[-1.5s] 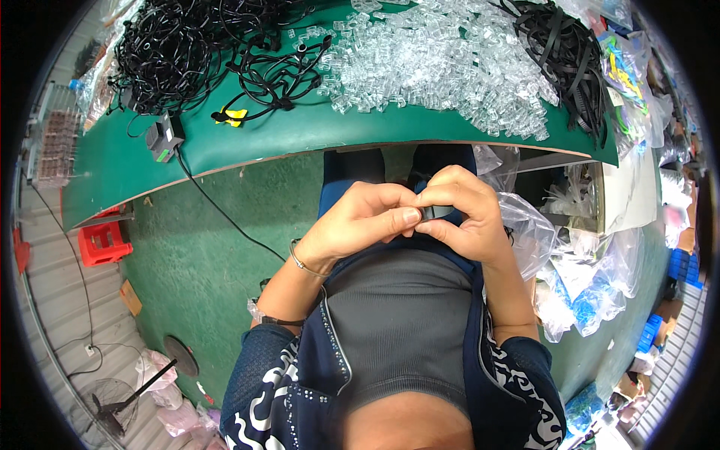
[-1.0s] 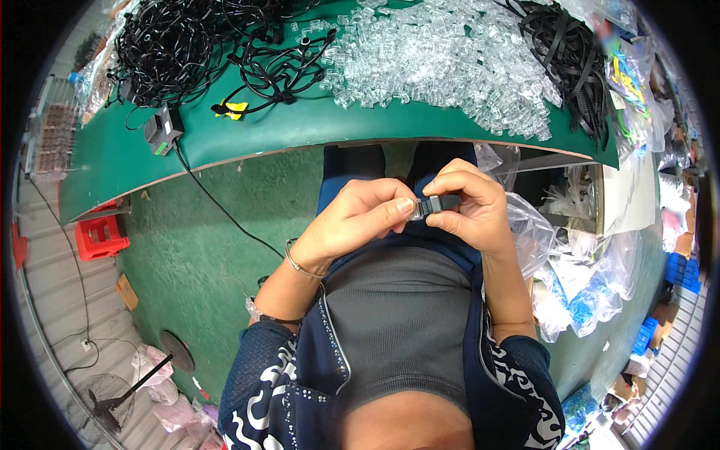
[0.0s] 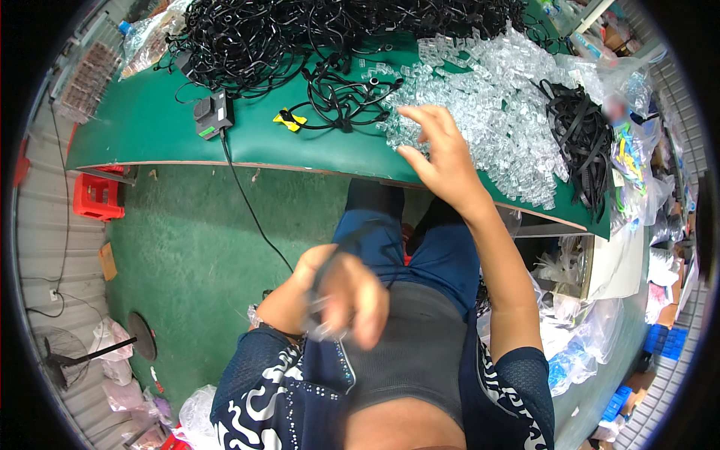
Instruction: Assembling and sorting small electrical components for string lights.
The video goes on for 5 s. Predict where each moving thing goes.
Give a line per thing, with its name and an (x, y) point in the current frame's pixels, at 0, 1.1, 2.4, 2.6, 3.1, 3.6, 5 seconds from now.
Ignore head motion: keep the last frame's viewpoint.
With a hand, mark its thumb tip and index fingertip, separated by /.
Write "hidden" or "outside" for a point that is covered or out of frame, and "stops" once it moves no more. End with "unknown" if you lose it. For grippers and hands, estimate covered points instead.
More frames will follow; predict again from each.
black strap harness with clear buckle: (323, 304) (288, 282) (337, 317) (341, 302) (324, 310) stops
thin black cord harness: (351, 96) (412, 63) (483, 254) (502, 254) (473, 233) (466, 229) (463, 253)
flat black strap: hidden hidden (619, 192) (582, 251) (485, 264) (486, 264) (477, 272)
left hand: (321, 312)/(328, 327) (355, 126)/(343, 99) (487, 253)/(494, 257) (503, 242)/(512, 252) (475, 259)/(482, 233) (466, 243)/(477, 229) (454, 270)/(475, 250)
right hand: (406, 145)/(402, 122) (467, 56)/(456, 56) (623, 191)/(619, 189) (582, 253)/(578, 237) (460, 289)/(464, 270) (493, 268)/(481, 262) (486, 262)/(476, 261)

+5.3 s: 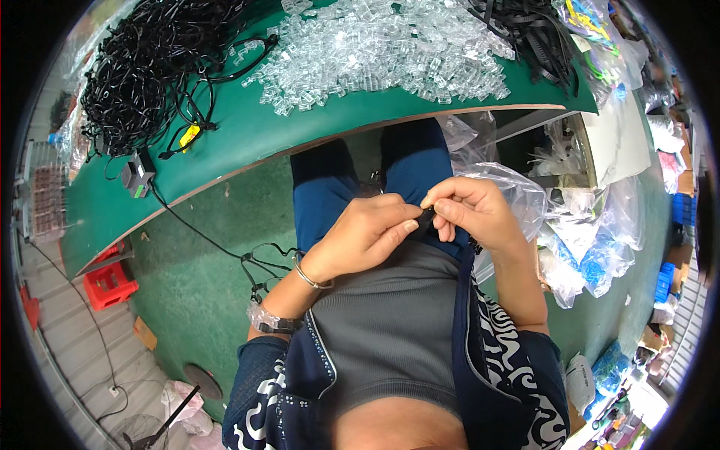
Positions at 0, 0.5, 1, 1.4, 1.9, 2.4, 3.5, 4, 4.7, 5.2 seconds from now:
black strap harness with clear buckle: (273, 319) (269, 313) (267, 312) (263, 312) (251, 310) (255, 293) (254, 305) (250, 296) (266, 142) (281, 61)
thin black cord harness: (419, 219) (413, 225) (425, 225) (417, 215) (247, 267) (240, 269) (244, 261) (235, 262) (396, 176) (472, 141)
flat black strap: (429, 216) (424, 216) (447, 193) (419, 178) (438, 136) (412, 150) (394, 139) (428, 155) (462, 135) (502, 95)
small clear plastic slider: hidden hidden hidden hidden hidden (309, 113) (390, 135) (414, 147) hidden hidden
left hand: (411, 224)/(416, 215) (408, 225)/(411, 218) (421, 226)/(417, 225) (408, 214)/(407, 214) (366, 169)/(366, 158) (311, 123)/(307, 119) (378, 132)/(371, 116) (400, 136)/(397, 148) outside outside
right hand: (442, 199)/(430, 200) (432, 215)/(430, 214) (458, 158)/(448, 166) (418, 170)/(415, 170) (435, 142)/(420, 143) (415, 157)/(405, 156) (401, 144)/(405, 142) (410, 156)/(427, 139) (465, 132)/(458, 126) (508, 90)/(498, 89)

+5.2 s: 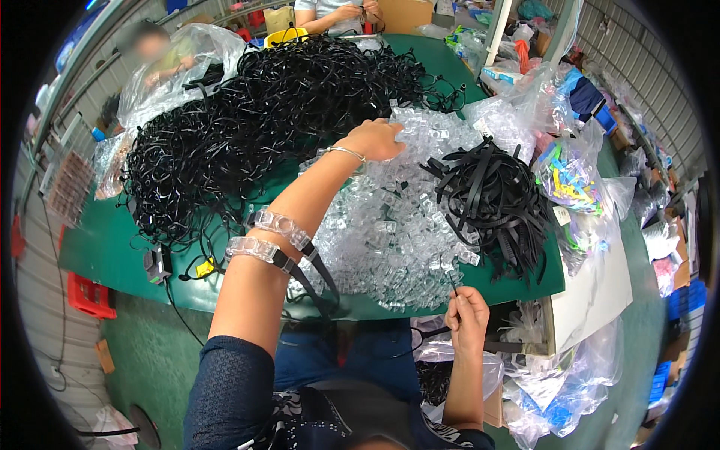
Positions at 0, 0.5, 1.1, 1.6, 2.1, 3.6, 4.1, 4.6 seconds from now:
black strap harness with clear buckle: (287, 231) (322, 191) (294, 200) (286, 208) (200, 304) (229, 387) (227, 391) (231, 407)
thin black cord harness: (419, 337) hidden hidden hidden hidden (243, 353) (241, 357) (242, 367)
flat black strap: (456, 298) (449, 291) (447, 286) (450, 286) (448, 338) (355, 358) (352, 356) (358, 366)
long clear plastic buckle: hidden hidden hidden (397, 152) (469, 194) (331, 350) (333, 355) (347, 365)
left hand: (400, 144)/(399, 126) (420, 139)/(416, 118) (403, 158)/(400, 148) (380, 146)/(403, 148) (461, 191)/(469, 181) (320, 334)/(332, 348) (323, 344)/(334, 353) (347, 361)/(349, 360)
right hand: (461, 294)/(453, 293) (451, 294)/(449, 293) (451, 292)/(449, 292) (453, 288)/(449, 290) (461, 321)/(454, 317) (346, 362)/(351, 354) (349, 358)/(349, 350) (365, 371)/(362, 367)

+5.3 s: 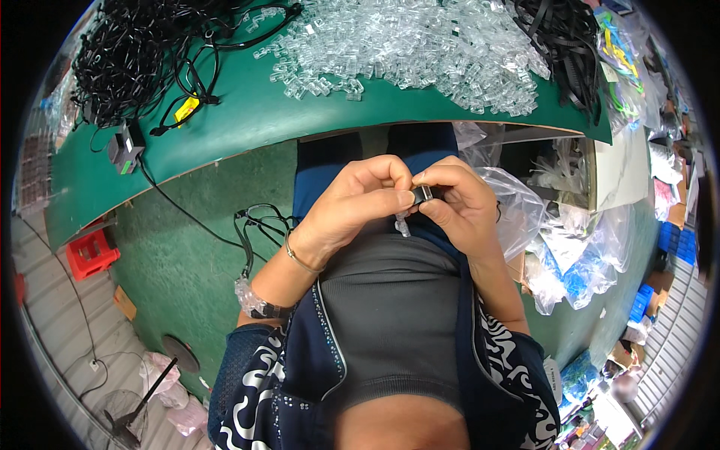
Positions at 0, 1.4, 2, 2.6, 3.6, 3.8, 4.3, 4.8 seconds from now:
thin black cord harness: (261, 227) (256, 242) (254, 241) (251, 244) (428, 164) (448, 188) (446, 171) (429, 157)
flat black strap: (424, 195) (439, 200) (440, 195) (432, 189) (391, 200) (406, 215) (413, 202) hidden
long clear plastic buckle: (405, 217) hidden (412, 199) (389, 178) (386, 145) (407, 166) (405, 155) (386, 167)
flat black strap: hidden hidden hidden hidden hidden (564, 56) (629, 107) (419, 180)
left hand: (407, 195)/(404, 199) (422, 196)/(427, 209) (406, 191)/(413, 203) (381, 171)/(393, 173) (413, 161)/(426, 146) (437, 188)/(446, 182) (433, 167)/(447, 166) (416, 171)/(426, 152)
right hand: (424, 206)/(425, 182) (420, 215)/(426, 184) (420, 214)/(430, 183) (422, 207)/(430, 171) (525, 91)/(528, 77) (561, 66)/(562, 56) (630, 104)/(620, 86) (427, 210)/(428, 188)

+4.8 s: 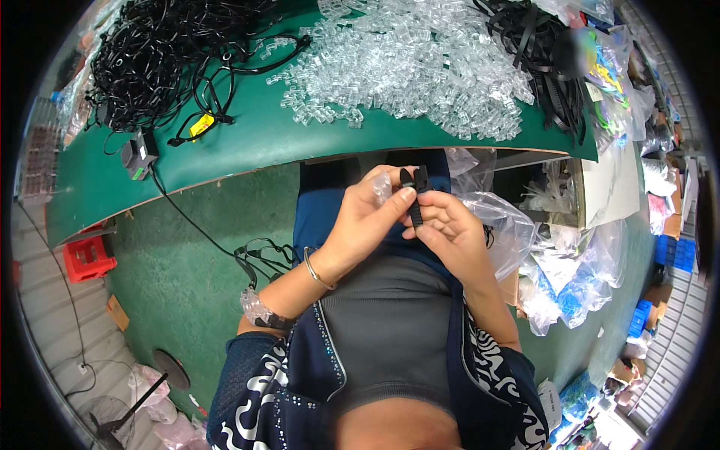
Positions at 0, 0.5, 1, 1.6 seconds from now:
thin black cord harness: (421, 179) (417, 180) (420, 197) (427, 208)
long clear plastic buckle: (382, 188) (378, 188) (384, 212) (396, 220)
flat black strap: (412, 200) (420, 205) (426, 215) (432, 222)
left hand: (409, 192)/(418, 175) (400, 195)/(415, 175) (411, 212)/(418, 187) (421, 222)/(427, 199)
right hand: (419, 227)/(420, 207) (433, 212)/(428, 203) (432, 215)/(425, 209) (437, 218)/(430, 218)

